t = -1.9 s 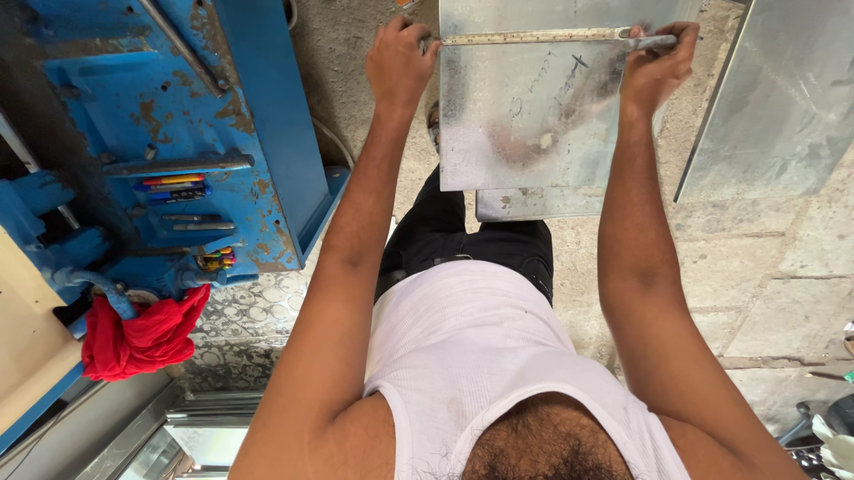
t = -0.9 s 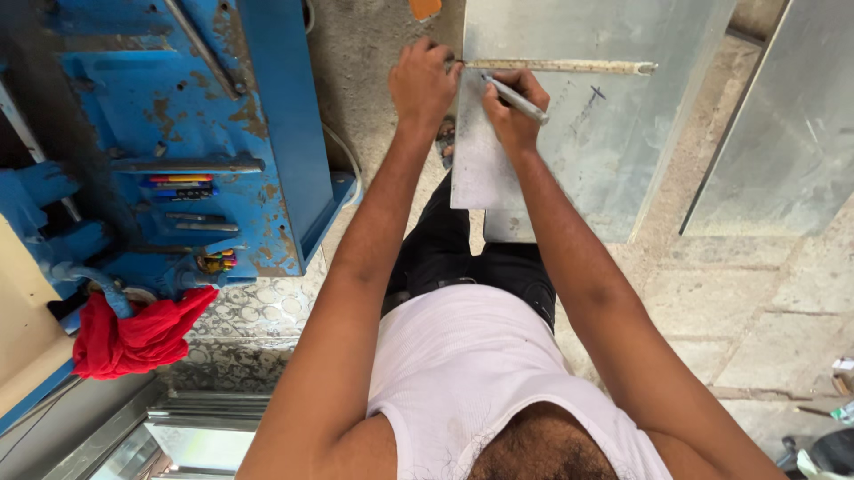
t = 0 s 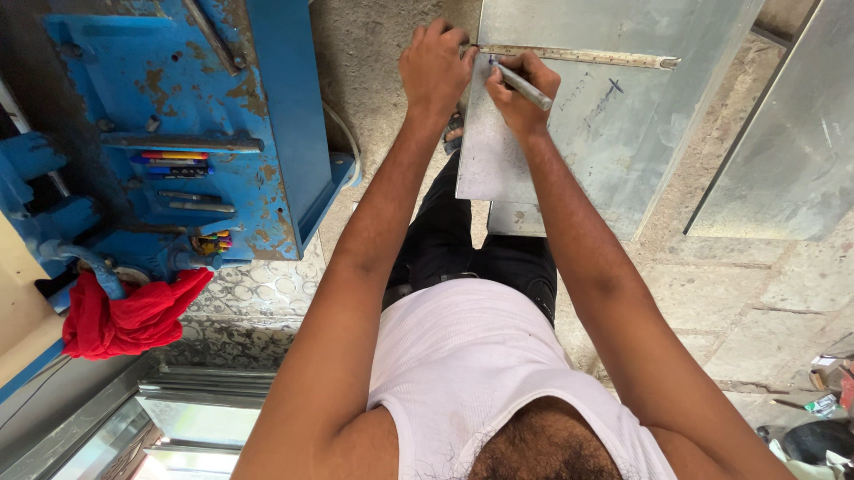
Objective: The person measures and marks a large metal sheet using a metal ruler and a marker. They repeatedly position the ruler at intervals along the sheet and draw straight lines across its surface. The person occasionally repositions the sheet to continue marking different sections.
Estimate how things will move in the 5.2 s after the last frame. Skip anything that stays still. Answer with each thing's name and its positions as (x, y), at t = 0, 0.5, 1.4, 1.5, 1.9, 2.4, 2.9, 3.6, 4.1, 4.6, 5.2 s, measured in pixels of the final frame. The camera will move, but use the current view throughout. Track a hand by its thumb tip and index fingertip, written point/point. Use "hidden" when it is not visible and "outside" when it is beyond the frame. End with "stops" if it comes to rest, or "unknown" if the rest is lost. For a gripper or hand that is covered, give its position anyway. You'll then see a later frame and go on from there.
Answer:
metal tape measure: (574, 55) (573, 55) (571, 55) (570, 57) (569, 90) (607, 94) (618, 100) (607, 95) (638, 97) stops
gray marker pen: (522, 84) (522, 82) (521, 83) (519, 83) (551, 112) (633, 210) (702, 158) (714, 127) (745, 131) (740, 139) (738, 140)
metal sheet with X mark: (584, 100) (584, 100) (584, 100) (584, 100) (580, 117) (620, 140) (644, 172) stops
left hand: (474, 51)/(464, 41) (473, 51)/(464, 40) (472, 51)/(461, 40) (472, 51)/(461, 40) (477, 80)/(467, 68) (494, 110)/(483, 105) (523, 94)/(512, 85) (518, 94)/(504, 88) (548, 95)/(538, 88) (547, 100)/(539, 90) (541, 97)/(532, 86)
right hand: (496, 67)/(504, 66) (498, 65)/(503, 63) (496, 65)/(500, 63) (496, 66)/(500, 63) (515, 97)/(521, 96) (609, 188)/(612, 189) (700, 131)/(722, 123) (710, 98)/(731, 101) (742, 103)/(761, 107) (744, 111)/(762, 110) (738, 113)/(757, 111)

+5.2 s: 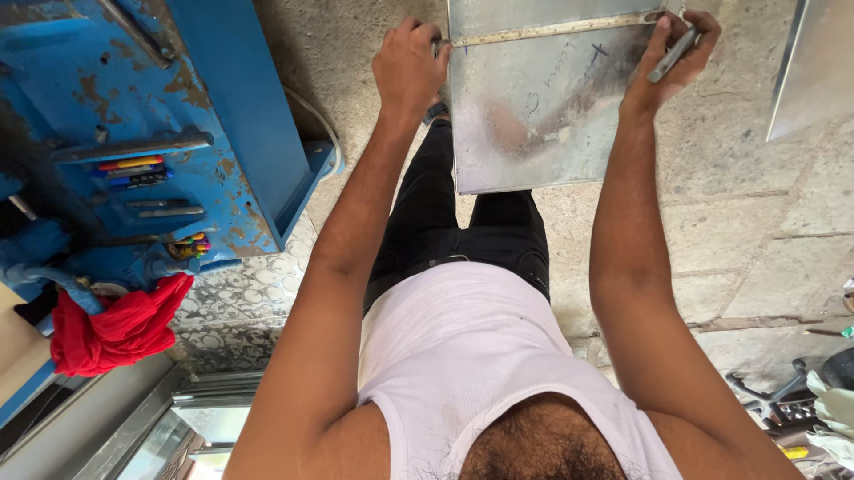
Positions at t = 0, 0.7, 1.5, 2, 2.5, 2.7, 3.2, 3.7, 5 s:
metal tape measure: (550, 29) (547, 32) (403, 120) (395, 194) (397, 213) (410, 214) (541, 192) (511, 187) (463, 153)
gray marker pen: (673, 55) (672, 60) (693, 169) (778, 179) hidden hidden hidden hidden hidden
plain metal sheet: (819, 64) (819, 64) (819, 64) (819, 64) (816, 18) (824, 17) (767, 9) (618, 41) (556, 73)
left hand: (447, 47)/(435, 36) (449, 48)/(436, 38) (417, 114)/(404, 75) (408, 194)/(388, 180) (414, 211)/(391, 200) (422, 218)/(392, 200) (560, 196)/(560, 175) (541, 195)/(521, 176) (486, 170)/(474, 135)
right hand: (667, 24)/(687, 18) (663, 27)/(684, 23) (705, 140)/(702, 130) (801, 145)/(822, 149) (834, 123)/(807, 121) (811, 126)/(811, 129) (750, 156)/(737, 158) (615, 195)/(607, 190) (548, 144)/(565, 127)

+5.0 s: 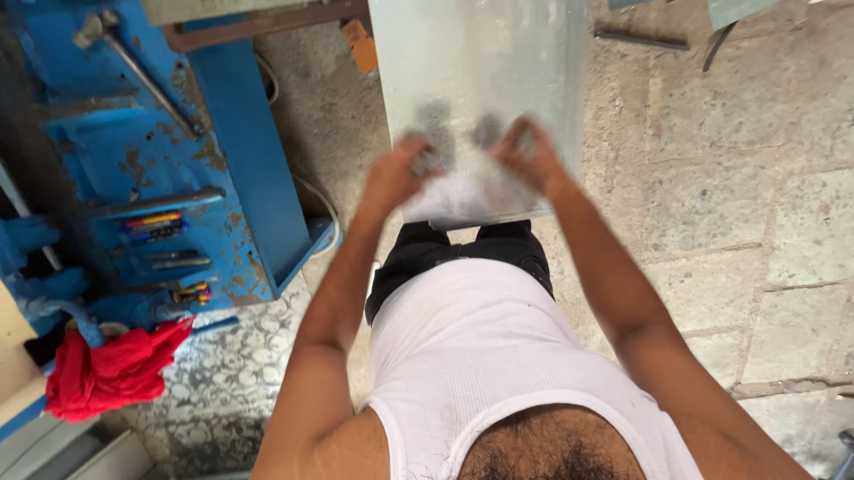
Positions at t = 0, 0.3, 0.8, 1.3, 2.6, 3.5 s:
metal tape measure: (424, 161) (433, 157) (475, 122) (490, 74) stops
gray marker pen: hidden (545, 126) (578, 115) (593, 71) (452, 103) (457, 108)
left hand: (444, 174)/(432, 146) (452, 167)/(432, 119) (420, 141)/(414, 127) (410, 87)/(404, 83) (412, 89)/(406, 83) (414, 94)/(408, 90)
right hand: (494, 154)/(506, 140) (519, 135)/(529, 118) (553, 112)/(568, 103) (590, 58)/(591, 62) (432, 96)/(437, 90) (436, 103)/(442, 101)

